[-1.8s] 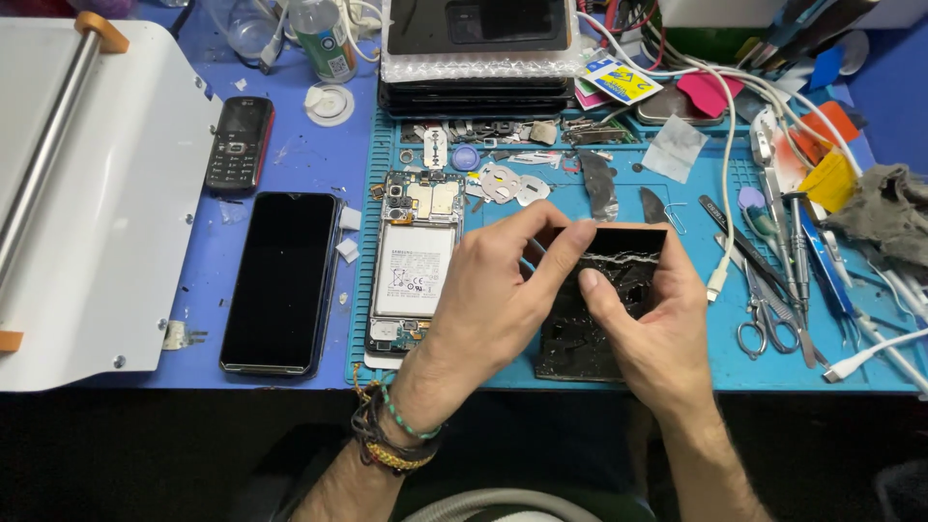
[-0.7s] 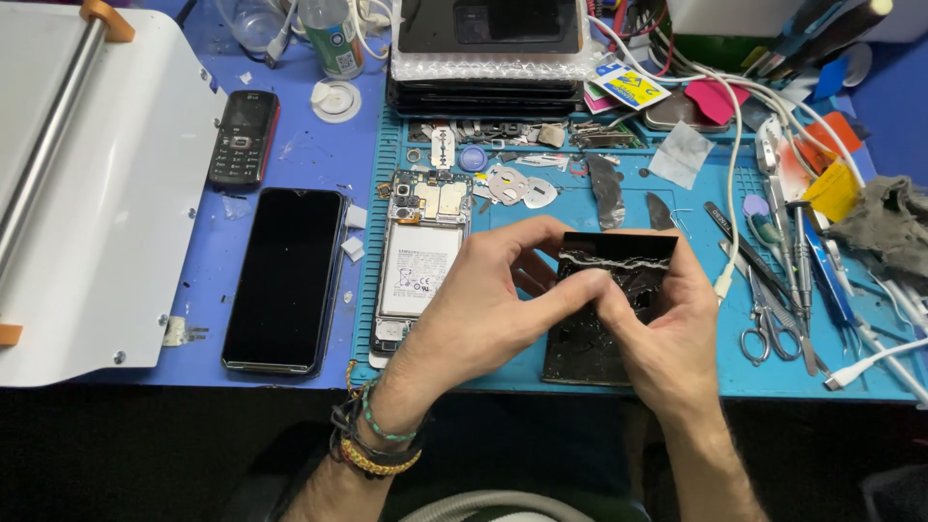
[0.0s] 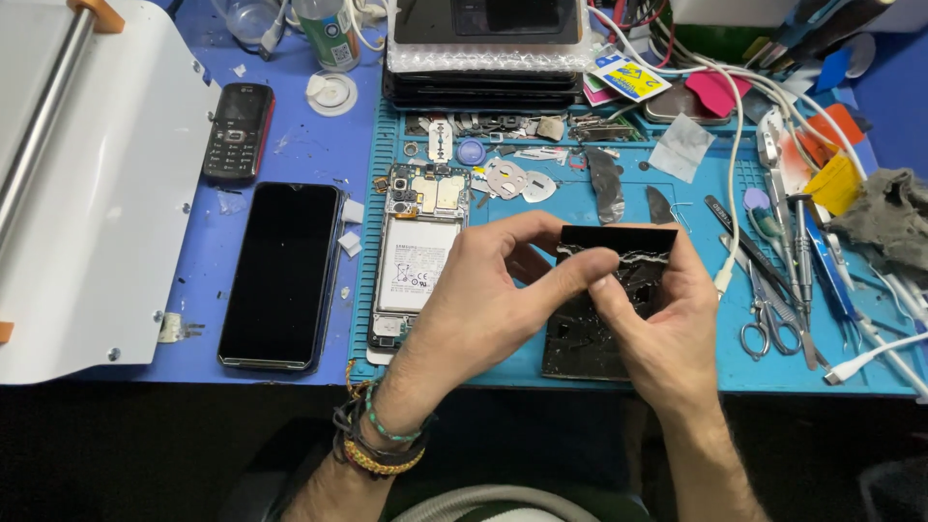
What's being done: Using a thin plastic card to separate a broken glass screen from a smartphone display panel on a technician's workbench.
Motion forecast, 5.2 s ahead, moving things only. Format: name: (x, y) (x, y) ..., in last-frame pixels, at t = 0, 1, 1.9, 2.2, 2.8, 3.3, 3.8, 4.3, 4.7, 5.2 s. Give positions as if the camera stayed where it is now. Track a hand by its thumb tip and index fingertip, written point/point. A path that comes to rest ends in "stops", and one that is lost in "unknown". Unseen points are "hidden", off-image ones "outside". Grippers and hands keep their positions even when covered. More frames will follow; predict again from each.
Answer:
left hand: (604, 270)/(591, 272) (575, 269)/(579, 263) (581, 261)/(581, 248) (563, 260)/(570, 242) (561, 261)/(570, 250) (564, 255)/(571, 248) (563, 244)/(571, 254) (574, 263)/(576, 243) (565, 268)/(567, 253) (575, 261)/(577, 265)

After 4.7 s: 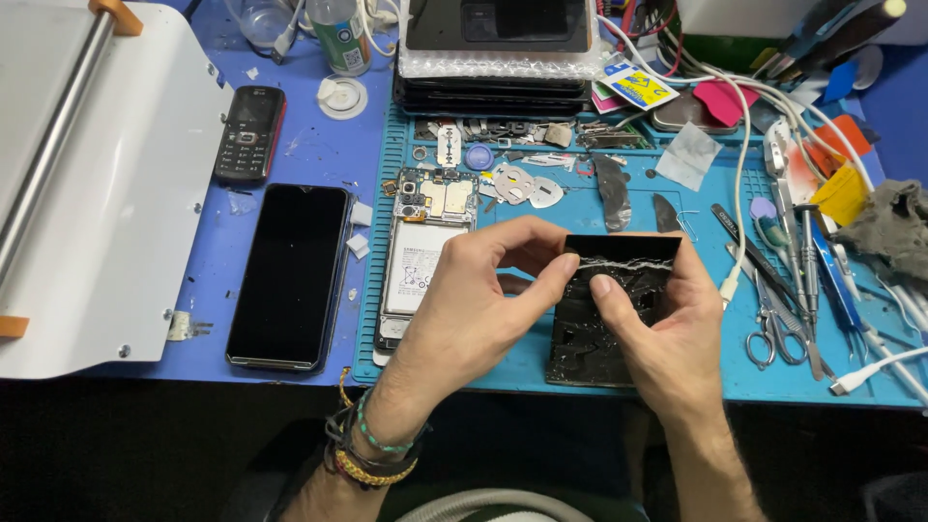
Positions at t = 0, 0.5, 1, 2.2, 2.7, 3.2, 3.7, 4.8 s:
left hand: (570, 271)/(571, 256) (580, 265)/(581, 268) (587, 256)/(590, 268) (584, 271)/(585, 264) (574, 288)/(590, 266) (573, 283)/(581, 281) (580, 278)/(585, 279) (586, 287)/(586, 280)
right hand: (597, 290)/(617, 250) (599, 290)/(615, 252) (601, 291)/(617, 253) (601, 287)/(618, 245) (602, 288)/(616, 251) (599, 293)/(616, 246) (596, 293)/(612, 250) (626, 296)/(625, 250)

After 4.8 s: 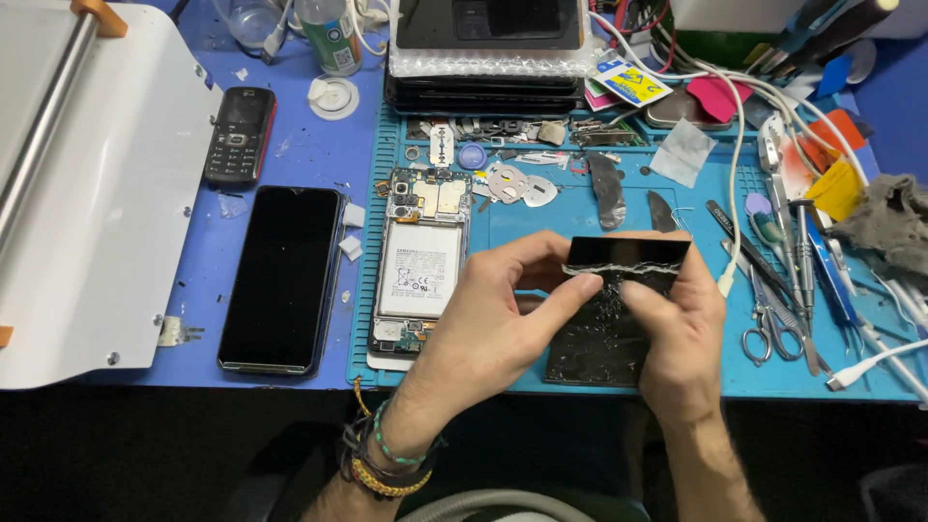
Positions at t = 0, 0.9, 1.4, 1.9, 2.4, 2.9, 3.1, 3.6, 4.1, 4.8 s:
left hand: (590, 288)/(589, 280) (594, 299)/(586, 300) (599, 287)/(593, 295) (603, 292)/(598, 303) (603, 290)/(594, 300) (602, 289)/(597, 296) (605, 290)/(600, 300) (603, 293)/(601, 293) (603, 293)/(600, 302) (603, 291)/(599, 301)
right hand: (629, 297)/(627, 250) (650, 269)/(626, 250) (639, 287)/(628, 243) (619, 280)/(621, 252) (630, 273)/(621, 248) (640, 266)/(628, 252) (659, 295)/(631, 250) (640, 284)/(641, 259) (623, 277)/(630, 258) (660, 285)/(635, 249)

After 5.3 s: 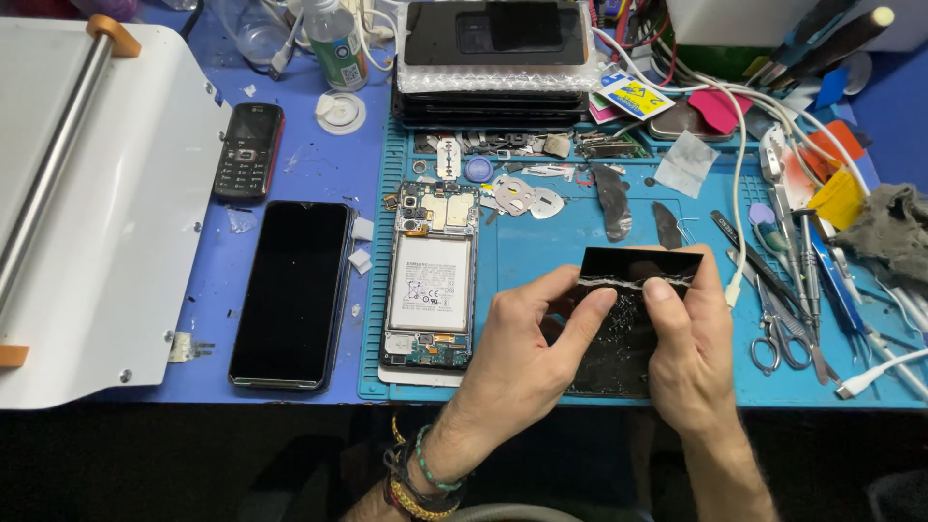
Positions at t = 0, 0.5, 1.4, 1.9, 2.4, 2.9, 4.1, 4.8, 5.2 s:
right hand: (656, 285)/(641, 267) (651, 288)/(642, 266) (643, 273)/(633, 266) (639, 273)/(630, 265) (651, 270)/(636, 271) (647, 273)/(629, 272) (670, 276)/(631, 259) (666, 278)/(654, 274) (660, 269)/(652, 278)

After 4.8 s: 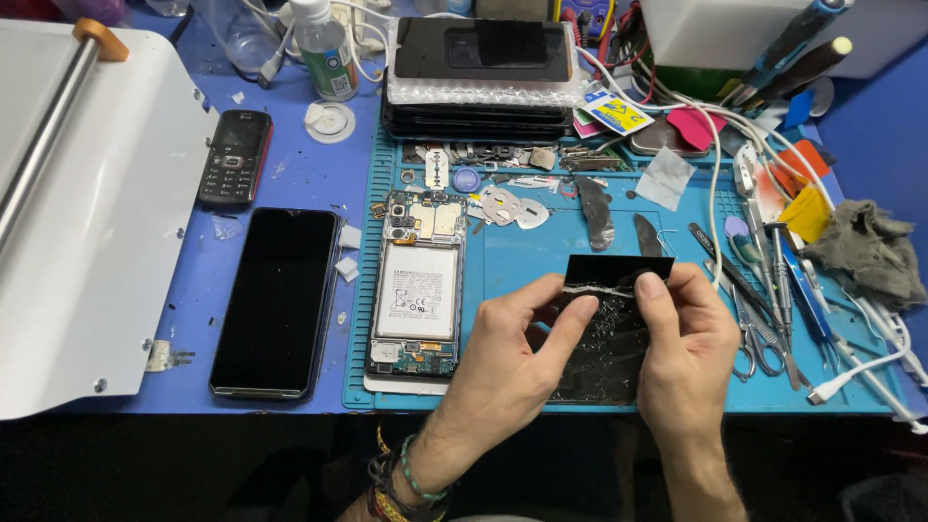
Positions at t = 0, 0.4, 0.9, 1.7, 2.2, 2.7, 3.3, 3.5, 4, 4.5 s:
right hand: (648, 286)/(636, 283) (642, 278)/(634, 287) (653, 275)/(643, 292) (669, 292)/(655, 274) (673, 303)/(664, 286) (666, 299)/(653, 278) (667, 308)/(662, 283) (665, 278)/(657, 280) (662, 277)/(649, 289) (690, 279)/(659, 283)

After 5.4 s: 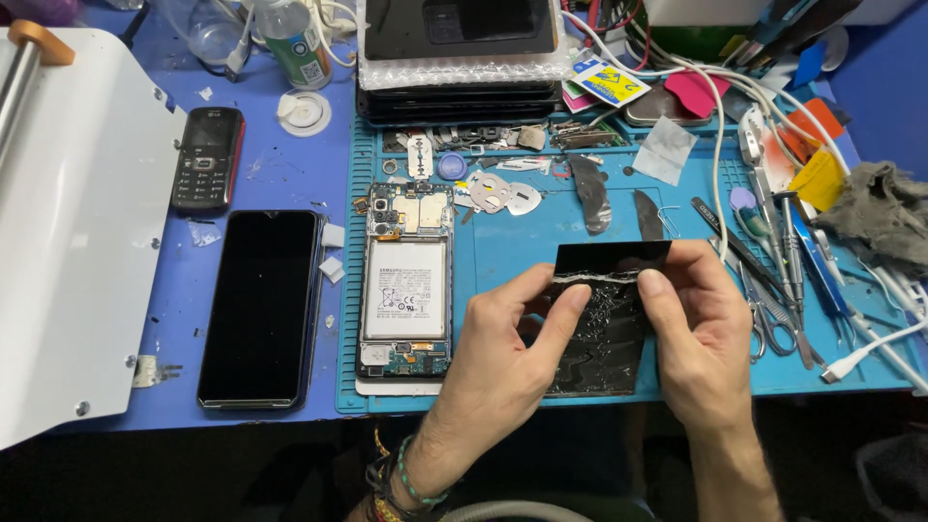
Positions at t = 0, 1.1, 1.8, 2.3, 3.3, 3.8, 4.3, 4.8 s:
right hand: (645, 283)/(639, 256) (645, 285)/(631, 266) (638, 301)/(623, 265) (636, 290)/(617, 258) (640, 284)/(628, 272) (632, 278)/(626, 275) (647, 274)/(636, 288) (652, 271)/(640, 284)

